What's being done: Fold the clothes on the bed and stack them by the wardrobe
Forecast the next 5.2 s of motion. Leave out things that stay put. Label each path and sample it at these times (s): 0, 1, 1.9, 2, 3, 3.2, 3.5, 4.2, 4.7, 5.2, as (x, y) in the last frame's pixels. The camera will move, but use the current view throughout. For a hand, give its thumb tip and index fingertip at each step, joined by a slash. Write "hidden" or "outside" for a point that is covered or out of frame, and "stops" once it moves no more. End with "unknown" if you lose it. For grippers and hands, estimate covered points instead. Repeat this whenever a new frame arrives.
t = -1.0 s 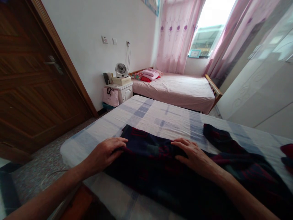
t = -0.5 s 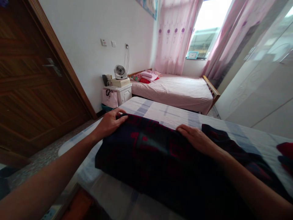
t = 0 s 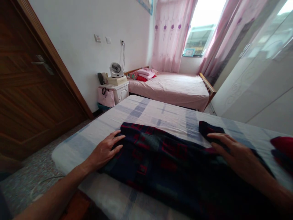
dark plaid shirt: (179, 168) (181, 173) (187, 176) (187, 177) (182, 168) (184, 169) (179, 167) (178, 165) (177, 166) (175, 159)
left hand: (123, 143)/(126, 135) (129, 150)/(133, 139) (163, 215)/(173, 195) (156, 214)/(170, 192) (169, 125)/(168, 125) (161, 127)/(160, 124) (125, 127)/(121, 129) (121, 119)/(118, 117) (127, 117)/(126, 111) (128, 108)/(128, 107)
right hand: (212, 144)/(207, 137) (237, 142)/(235, 144) (230, 213)/(212, 197) (250, 198)/(229, 180) (249, 144)/(241, 141) (251, 147)/(245, 139) (227, 145)/(221, 140) (201, 134)/(197, 133) (206, 132)/(202, 130) (201, 121)/(201, 120)

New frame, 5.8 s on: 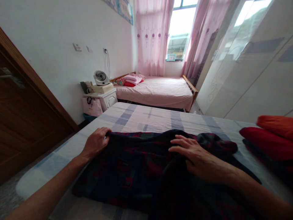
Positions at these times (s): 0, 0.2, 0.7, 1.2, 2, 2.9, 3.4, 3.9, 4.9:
dark plaid shirt: (158, 171) (158, 171) (157, 167) (159, 164) (156, 157) (156, 157) (159, 158) (161, 158) (166, 158)
left hand: (109, 136)/(112, 132) (112, 135)/(118, 132) (128, 126)/(130, 124) (142, 124)/(140, 126) (131, 117)/(132, 117) (127, 114)/(127, 114) (119, 126)/(118, 128) (126, 131)/(127, 123) (126, 134)/(128, 127)
right hand: (191, 161)/(169, 151) (186, 154)/(180, 155) (192, 125)/(190, 123) (191, 126)/(190, 127) (187, 117)/(188, 116) (185, 115)/(185, 114) (206, 131)/(205, 134) (209, 120)/(208, 120) (227, 138)/(223, 137)

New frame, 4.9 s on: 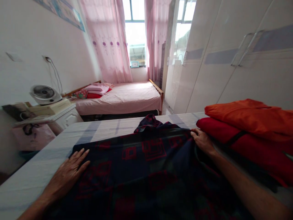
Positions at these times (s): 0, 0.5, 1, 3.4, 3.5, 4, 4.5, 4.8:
dark plaid shirt: (144, 176) (144, 176) (145, 180) (146, 205) (145, 210) (144, 213) (148, 205) (146, 217)
left hand: (86, 167)/(90, 155) (81, 168)/(89, 156) (79, 169)/(90, 161) outside/(36, 199) outside/(34, 201) (37, 206)/(40, 198) outside/(9, 219) outside
right hand: (190, 133)/(187, 132) (189, 137)/(191, 130) (208, 159)/(208, 163) unknown

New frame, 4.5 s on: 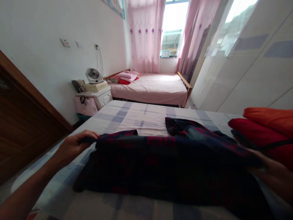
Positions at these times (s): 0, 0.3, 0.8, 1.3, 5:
dark plaid shirt: (169, 165) (167, 169) (162, 168) (162, 168) (164, 166)
left hand: (96, 141)/(97, 138) (96, 160)/(103, 153) (97, 160)/(104, 155) (110, 163)/(114, 156) (97, 149)/(100, 146)

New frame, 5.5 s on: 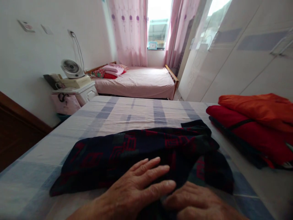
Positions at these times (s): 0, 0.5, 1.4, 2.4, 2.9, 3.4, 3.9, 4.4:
dark plaid shirt: (146, 156) (147, 160) (152, 156) (121, 162) (98, 167) (105, 167) (127, 131) (141, 139)
left hand: (156, 217)/(173, 188) (86, 166)/(93, 144) (92, 152)/(90, 137) (153, 180)/(150, 158) outside/(121, 184) (88, 191)/(96, 179) (100, 120)/(110, 118) (127, 136)/(127, 128)

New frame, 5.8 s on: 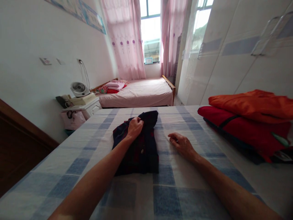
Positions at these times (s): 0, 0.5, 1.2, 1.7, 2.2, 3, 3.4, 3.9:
dark plaid shirt: (139, 145) (136, 144) (132, 144) (133, 145) (133, 146) (139, 149) (139, 150) (139, 145)
left hand: (142, 121)/(143, 123) (127, 121)/(130, 124) (114, 157)/(114, 157) (116, 153)/(113, 143) (112, 154)/(114, 146) (132, 124)/(131, 123) (135, 119)/(133, 117) (129, 116)/(130, 115)
right hand: (172, 139)/(168, 137) (159, 154)/(159, 157) (148, 158)/(152, 160) (151, 163)/(153, 167) (165, 147)/(165, 153) (160, 142)/(160, 146) (162, 144)/(161, 149) (165, 137)/(164, 143)

